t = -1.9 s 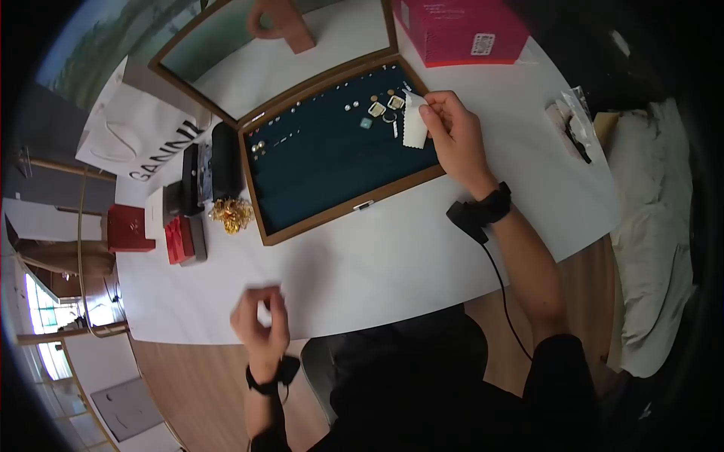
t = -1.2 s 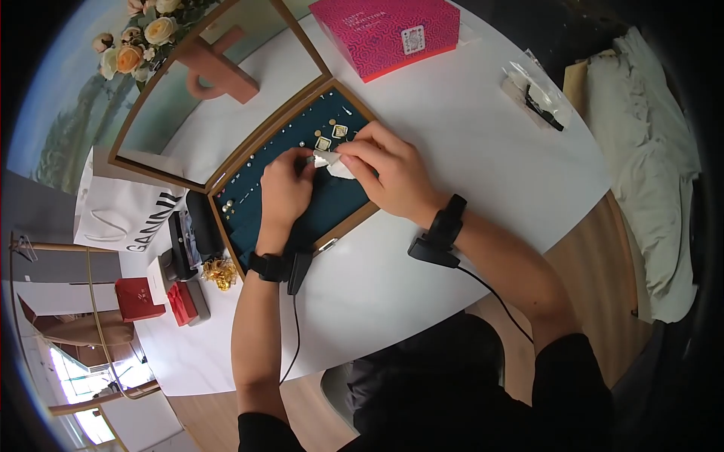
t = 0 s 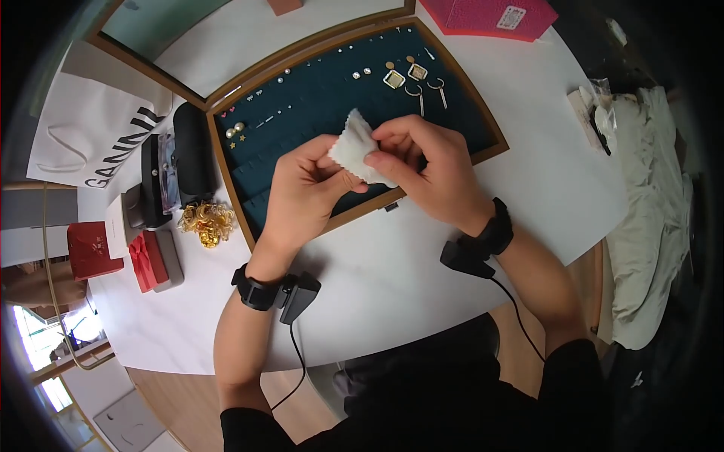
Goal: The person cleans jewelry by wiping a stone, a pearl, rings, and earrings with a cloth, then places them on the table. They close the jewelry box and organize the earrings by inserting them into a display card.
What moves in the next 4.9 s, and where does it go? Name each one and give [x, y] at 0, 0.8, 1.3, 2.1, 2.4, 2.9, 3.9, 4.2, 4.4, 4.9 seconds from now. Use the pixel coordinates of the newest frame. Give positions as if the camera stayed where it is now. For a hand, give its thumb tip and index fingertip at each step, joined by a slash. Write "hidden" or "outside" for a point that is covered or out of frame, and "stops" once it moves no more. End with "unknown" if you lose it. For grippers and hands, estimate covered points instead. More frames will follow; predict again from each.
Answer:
white polishing cloth: [356, 149] [377, 177] [392, 184] [391, 178] [380, 184] [391, 163] [375, 181] [381, 150] [375, 173] [381, 181]
left hand: [363, 169]/[366, 149] [375, 182]/[369, 173] [383, 191]/[377, 176] [378, 180]/[372, 160] [372, 183]/[370, 160] [365, 168]/[368, 143] [372, 170]/[368, 150] [360, 159]/[355, 137] [363, 166]/[359, 144] [369, 173]/[370, 154]
right hand: [372, 159]/[381, 145] [377, 173]/[387, 166] [387, 162]/[399, 172] [384, 157]/[403, 167] [375, 175]/[397, 176] [395, 144]/[410, 165] [382, 166]/[390, 160] [389, 149]/[388, 134] [383, 164]/[381, 149] [386, 166]/[385, 159]

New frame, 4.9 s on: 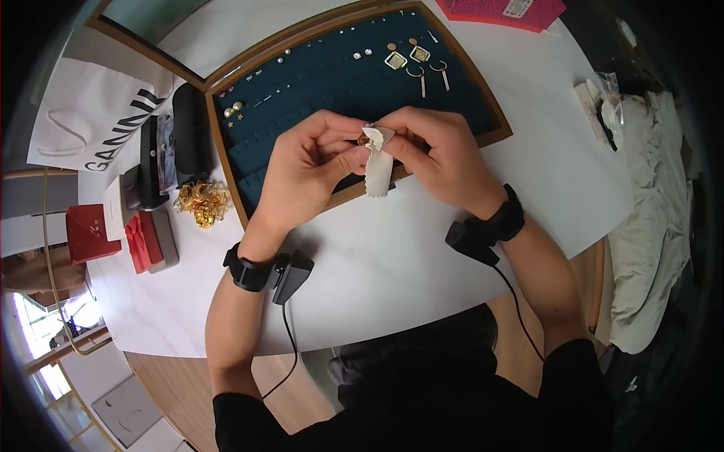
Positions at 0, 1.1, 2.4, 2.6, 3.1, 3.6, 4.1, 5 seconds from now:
left hand: [366, 151]/[367, 132] [206, 197]/[197, 187] [227, 110]/[230, 98] [227, 111]/[230, 100] [237, 107]/[240, 99] [230, 109]/[238, 98] [223, 121]/[246, 99] [231, 103]/[240, 97]

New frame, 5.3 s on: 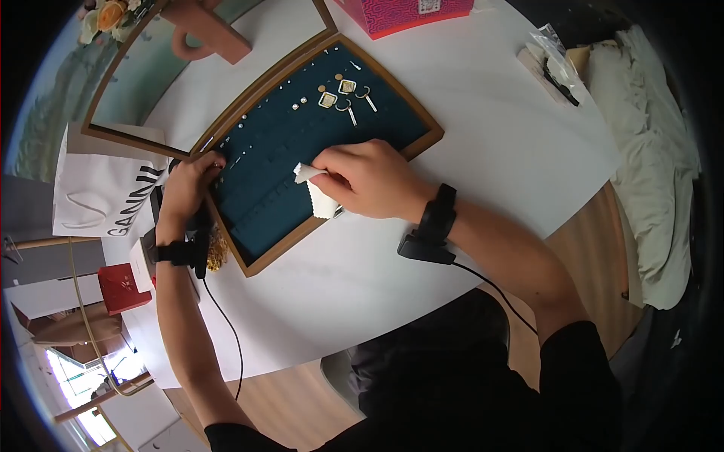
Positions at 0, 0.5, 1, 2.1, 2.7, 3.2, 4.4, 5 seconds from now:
white polishing cloth: [319, 192] [320, 193] [321, 193] [322, 172] [302, 197] [315, 189] [314, 193] [308, 196]
left hand: [213, 170]/[218, 162] [199, 156]/[206, 158] [224, 153]/[216, 160] [297, 178]/[307, 167] [301, 177]/[311, 167] [308, 190]/[326, 185] [309, 193]/[327, 190] [301, 182]/[317, 178]
right hand: [318, 178]/[328, 176] [317, 179]/[325, 176] [317, 179]/[326, 174] [322, 158]/[323, 152] [313, 190]/[297, 175] [316, 177]/[322, 176] [314, 181]/[318, 180] [314, 186]/[310, 177]

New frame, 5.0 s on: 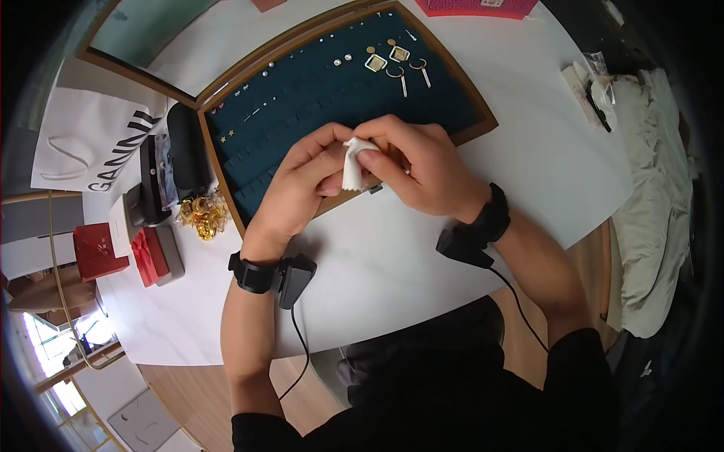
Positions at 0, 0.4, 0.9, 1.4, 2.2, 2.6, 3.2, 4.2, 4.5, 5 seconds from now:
white polishing cloth: [355, 163] [349, 163] [367, 135] [361, 139] [360, 142] [359, 143] [359, 143] [362, 158] [357, 147] [354, 161]
small ring: hidden hidden hidden hidden hidden hidden [208, 191] hidden hidden [336, 134]
left hand: [346, 145]/[364, 144] [347, 152]/[369, 150] [302, 147]/[311, 145] [197, 206]/[192, 194] [209, 207]/[205, 188] [212, 205]/[206, 188] [208, 202]/[205, 187] [342, 148]/[357, 130] [346, 153]/[361, 134] [344, 149]/[350, 141]
right hand: [366, 152]/[361, 141] [362, 159]/[364, 152] [379, 135]/[381, 132] [373, 140]/[378, 137] [372, 143]/[377, 142] [372, 144]/[376, 141] [372, 144]/[376, 139] [381, 144]/[364, 128] [367, 146]/[356, 128] [359, 167]/[352, 142]

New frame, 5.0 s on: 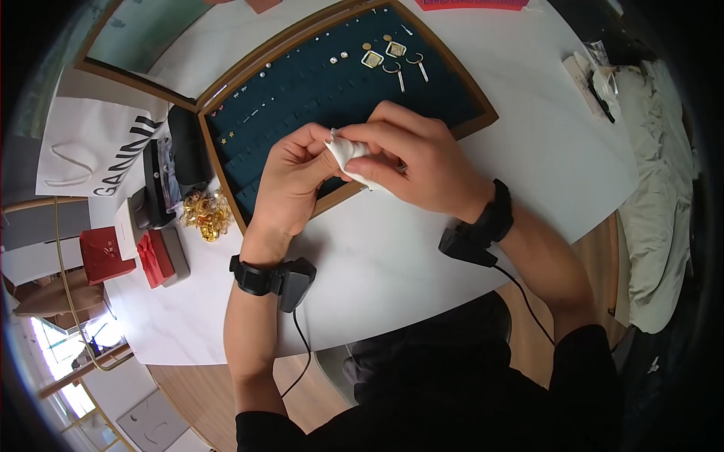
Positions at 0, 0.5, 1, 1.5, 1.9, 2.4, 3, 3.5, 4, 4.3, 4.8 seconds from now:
white polishing cloth: [351, 158] [361, 155] [364, 163] [361, 158] [352, 154] [355, 157] [361, 162] [352, 149] [352, 162] [353, 162] [355, 154]
left hand: [341, 147]/[347, 138] [367, 171]/[366, 150] [354, 150]/[350, 147] [353, 152]/[347, 150] [332, 135]/[347, 139] [346, 142]/[363, 137] [352, 153]/[368, 146] [337, 153]/[350, 130] [350, 162]/[359, 130] [355, 171]/[363, 128] [339, 155]/[353, 121]
right hand: [356, 164]/[348, 139] [370, 134]/[384, 136] [367, 145]/[364, 138] [366, 145]/[364, 139] [367, 143]/[365, 135] [358, 151]/[357, 136] [361, 149]/[364, 141] [356, 166]/[338, 135] [358, 156]/[359, 144] [362, 151]/[362, 147] [360, 154]/[359, 142]

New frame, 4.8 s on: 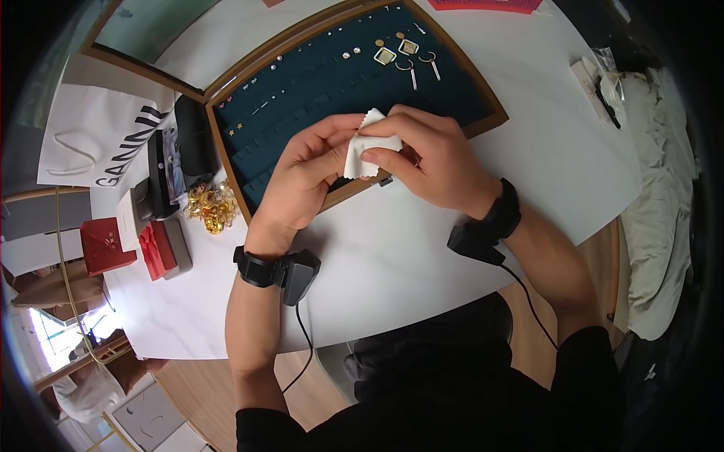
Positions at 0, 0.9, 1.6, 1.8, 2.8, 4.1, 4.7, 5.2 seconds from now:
white polishing cloth: [368, 148] [367, 146] [366, 146] [367, 146] [363, 144] [380, 140] [386, 118] [393, 118]
hoop earring with bar pendant: [407, 69] [407, 69] [407, 69] [407, 69] [407, 69] [405, 69] [387, 96] [364, 132]
left hand: [352, 148]/[366, 115] [188, 189]/[187, 170] [211, 188]/[207, 177] [211, 191]/[204, 179] [271, 128]/[262, 124] [390, 55]/[387, 57] [323, 104]/[341, 114] [353, 142]/[366, 129]
right hand: [373, 149]/[372, 136] [378, 143]/[382, 139] [377, 147]/[381, 141] [377, 148]/[381, 142] [377, 139]/[382, 135] [385, 155]/[400, 151] [405, 120]/[408, 121] [414, 113]/[393, 97]

